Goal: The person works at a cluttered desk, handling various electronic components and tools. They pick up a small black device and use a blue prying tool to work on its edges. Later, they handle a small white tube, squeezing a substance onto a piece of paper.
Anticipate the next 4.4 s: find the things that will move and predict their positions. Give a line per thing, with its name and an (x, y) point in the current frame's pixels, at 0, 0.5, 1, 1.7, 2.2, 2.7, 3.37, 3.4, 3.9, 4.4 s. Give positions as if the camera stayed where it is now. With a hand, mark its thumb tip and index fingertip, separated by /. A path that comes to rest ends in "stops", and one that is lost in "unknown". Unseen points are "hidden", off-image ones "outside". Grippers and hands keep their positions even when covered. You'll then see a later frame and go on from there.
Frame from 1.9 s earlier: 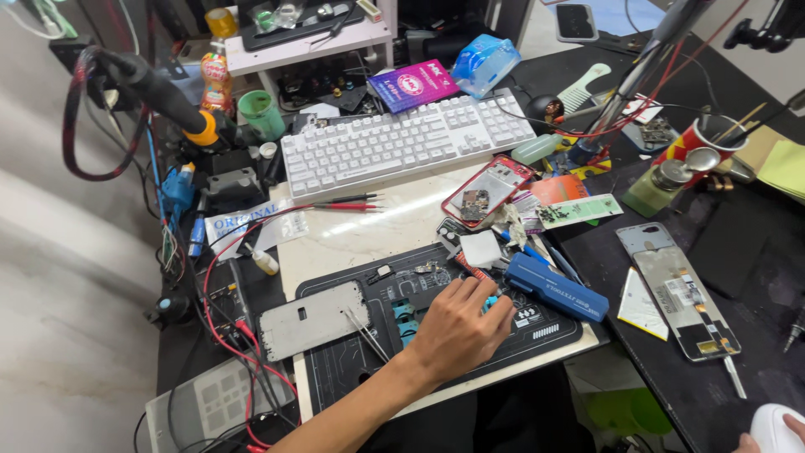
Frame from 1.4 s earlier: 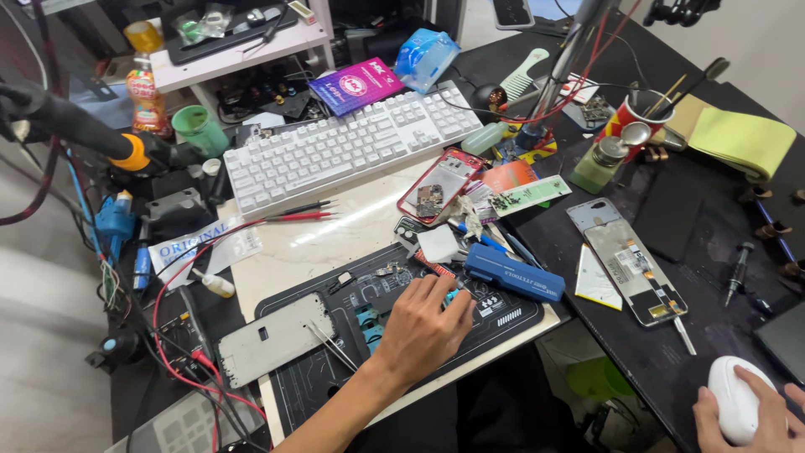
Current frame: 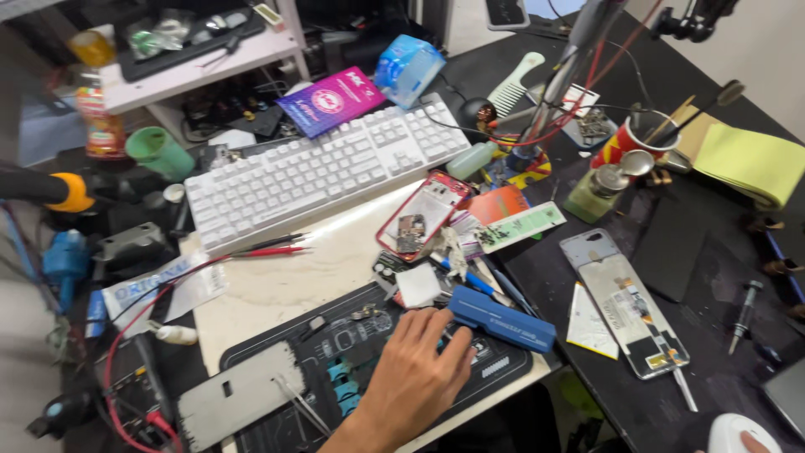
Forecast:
white computer mouse: (742, 437) (750, 451) outside outside outside outside hidden hidden hidden hidden
blue-handled electric tool: (502, 320) (502, 320) (502, 320) (502, 320) (502, 320) (502, 320) (480, 309) (479, 309) (475, 302) (497, 239)
left hand: (470, 356)/(459, 337) (476, 360)/(465, 341) (507, 375)/(505, 352) outside outside (674, 392)/(682, 364) (405, 288)/(405, 263) (404, 288)/(404, 262) (415, 295)/(415, 265) (389, 265)/(398, 243)
right hand: (701, 397)/(753, 386) (706, 403)/(754, 390) (707, 445)/(775, 430) outside outside outside (471, 334)/(475, 283) (474, 333)/(478, 285) (471, 331)/(470, 273) (490, 218)/(496, 186)

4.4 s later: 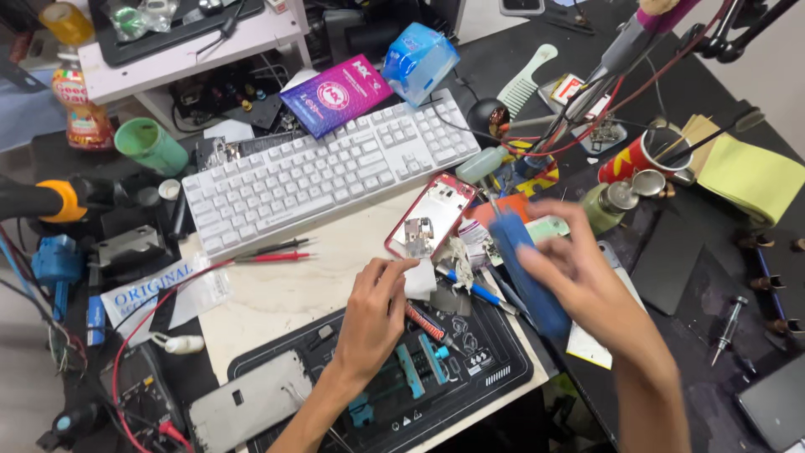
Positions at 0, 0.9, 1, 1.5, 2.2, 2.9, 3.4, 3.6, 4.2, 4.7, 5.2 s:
blue-handled electric tool: (528, 274) (474, 80) (468, 81) (465, 116) (717, 405) stops
red cup holding brushes and tools: (644, 155) (644, 155) (644, 155) (644, 155) (644, 155) (644, 155) (662, 152) (666, 157) (693, 129) stops
magenta stand arm joint with gold knob: (664, 10) (664, 10) (664, 10) (664, 10) (664, 10) (664, 10) (664, 10) (664, 10) outside outside outside
left hand: (404, 286)/(415, 263) (413, 294)/(418, 278) (408, 295)/(414, 280) (409, 289)/(415, 271) (555, 258)/(552, 228) (640, 142)/(642, 120) (644, 113)/(665, 77) (666, 113)/(674, 73) outside outside (663, 18)/outside
right hand: (521, 252)/(526, 212) (473, 50)/(479, 42) (470, 52)/(478, 42) (461, 88)/(463, 73) (688, 404)/(687, 371) (672, 184)/(715, 149) (656, 153)/(686, 118) (657, 176)/(687, 132) outside outside outside/(694, 10)

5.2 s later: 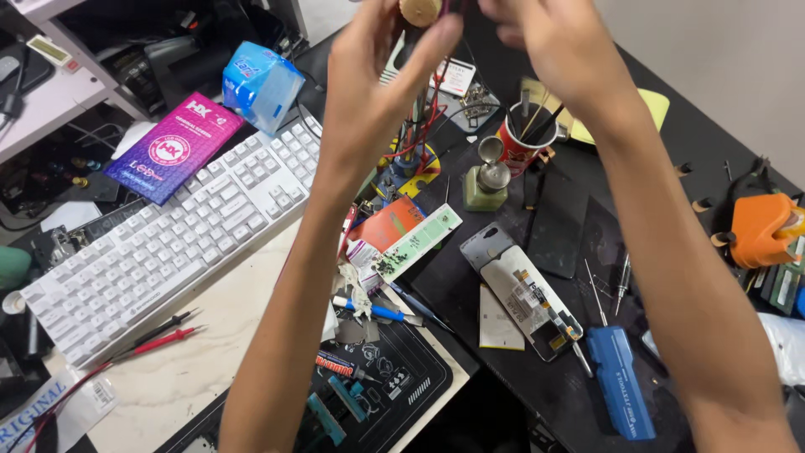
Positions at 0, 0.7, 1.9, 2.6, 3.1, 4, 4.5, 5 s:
blue-handled electric tool: (620, 381) (620, 381) (620, 381) (620, 381) (620, 381) (620, 381) (620, 381) (618, 355)
red cup holding brushes and tools: (525, 138) (528, 133) (464, 94) (453, 107) (459, 109) (466, 117) stops
green dispenser bottle with metal lid: (487, 186) (487, 186) (487, 186) (487, 186) (489, 183) (518, 124) (527, 133) (527, 133)
magenta stand arm joint with gold knob: (430, 9) outside outside outside outside outside hidden hidden
left hand: (450, 30)/(429, 6) (432, 117)/(396, 32) (388, 127)/(372, 72) (471, 206)/(454, 172) (484, 206)/(467, 167) (528, 134)/(509, 114) (520, 168)/(500, 129) (538, 255)/(534, 230)
right hand: outside (523, 143)/(565, 87) (470, 87)/(480, 48) (454, 105)/(467, 69) (454, 111)/(467, 67) (583, 124)/(573, 107) (573, 157)/(584, 135) (593, 362)/(625, 307)

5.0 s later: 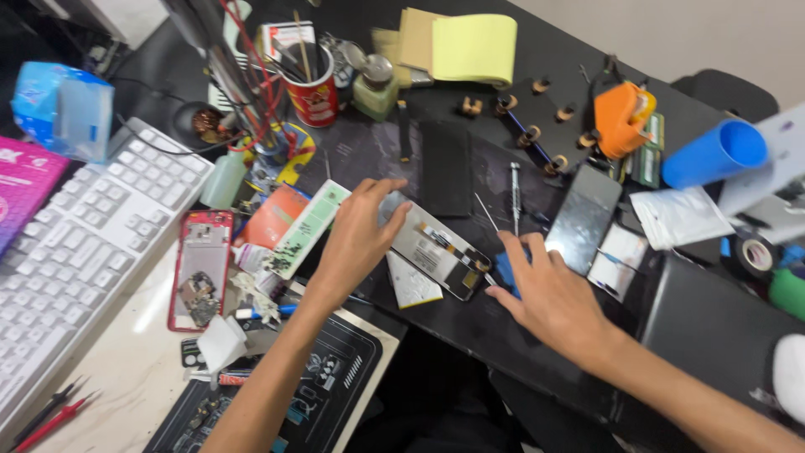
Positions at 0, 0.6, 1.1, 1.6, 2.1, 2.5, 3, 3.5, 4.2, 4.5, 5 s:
blue-handled electric tool: (513, 274) (651, 317) hidden hidden hidden (705, 343) stops
phone screen assembly with silver backing: (439, 252) (439, 252) (439, 252) (447, 250) (437, 227) (408, 242) (451, 233) (597, 234) (497, 304) stops
glossy dark gray phone back cover: (392, 210) (392, 210) (392, 210) (392, 210) (392, 210) (416, 202) (445, 191) (471, 182) (457, 153) stops
flat black phone panel: (445, 167) (445, 167) (445, 167) (445, 167) (445, 167) (445, 167) (445, 167) (455, 159) (436, 135) stops
left hand: (408, 207)/(400, 184) (439, 233)/(437, 207) (421, 245)/(418, 223) (297, 253)/(292, 224) (234, 266)/(234, 240) (289, 271)/(285, 244) (389, 188)/(395, 175) (499, 217)/(497, 192) (455, 232)/(445, 225) (461, 335)/(450, 328) (463, 445)/(449, 449)
right hand: (489, 289)/(502, 230) (633, 298)/(664, 260) (621, 292)/(671, 238) (452, 311)/(455, 239) (435, 291)/(448, 229) (410, 296)/(416, 236) (455, 286)/(476, 228) (591, 286)/(639, 243) (527, 345)/(521, 289) (505, 356)/(502, 313) (497, 413)/(501, 407)

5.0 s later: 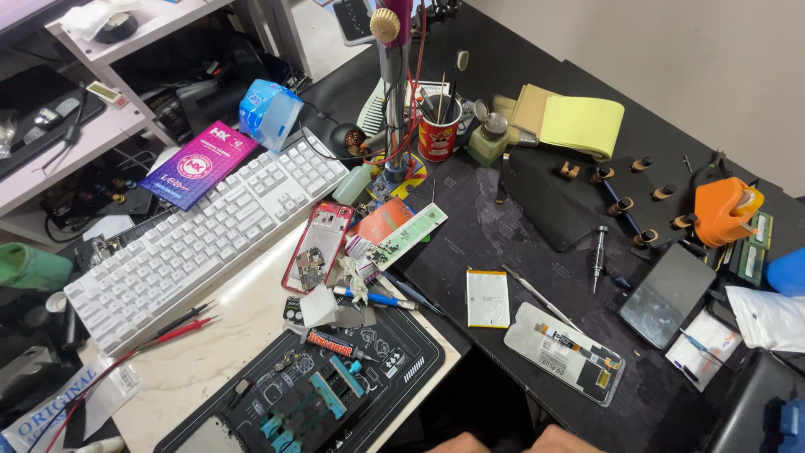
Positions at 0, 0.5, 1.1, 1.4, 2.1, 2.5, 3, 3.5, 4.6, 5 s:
black and blue phone with clamps attached: (643, 199) (643, 199) (643, 205) (631, 201) (633, 159) (447, 236) (347, 254) (357, 275) (319, 247) (332, 256)
small SIM card tray: hidden hidden hidden hidden hidden hidden hidden (405, 224) (394, 252) (371, 247)
left hand: outside outside outside outside/(447, 447) (430, 386)/(429, 372) (451, 327)/(407, 248) (361, 288)/(348, 254) (357, 307)/(348, 273) (304, 249)/(311, 249) (320, 255)/(325, 252)
right hand: outside/(542, 451) (656, 320)/(648, 306) (612, 200)/(662, 198) (596, 200)/(646, 185) (597, 179)/(636, 153) (425, 294)/(464, 216) (353, 296)/(365, 223) (420, 231)/(410, 213) (401, 255)/(407, 230) (394, 258)/(390, 238)

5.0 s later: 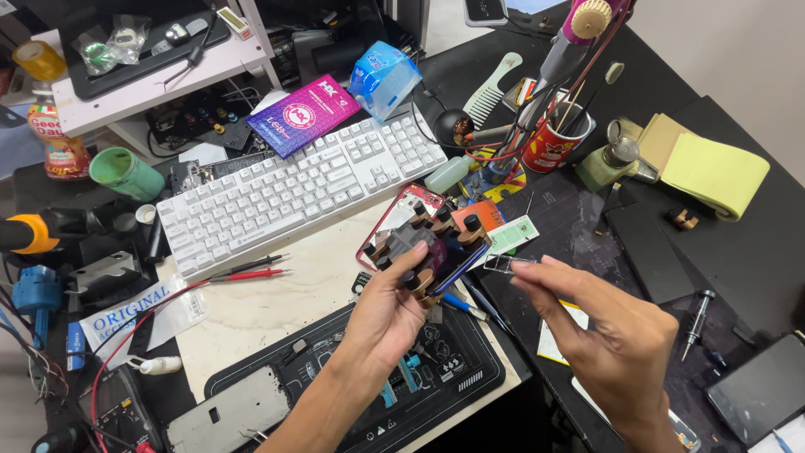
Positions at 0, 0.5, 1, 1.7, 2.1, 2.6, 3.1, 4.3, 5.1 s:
black and blue phone with clamps attached: (428, 252) (428, 251) (425, 247) (419, 248) (393, 234) (380, 232) (379, 250) stops
small SIM card tray: (502, 263) (495, 261) (485, 253) hidden hidden hidden hidden hidden hidden
left hand: (418, 249)/(421, 246) (419, 248)/(422, 248) (416, 247)/(414, 252) (415, 241)/(400, 260) (409, 246)/(385, 219) (388, 236)/(361, 212) (380, 249)/(374, 245) stops
right hand: (524, 281)/(530, 259) (511, 281)/(514, 259) (499, 277)/(496, 255) (486, 268)/(496, 241) (485, 261)/(476, 247) (499, 256)/(485, 240) (495, 291)/(477, 271) (480, 297)/(463, 275) (478, 296)/(461, 279)

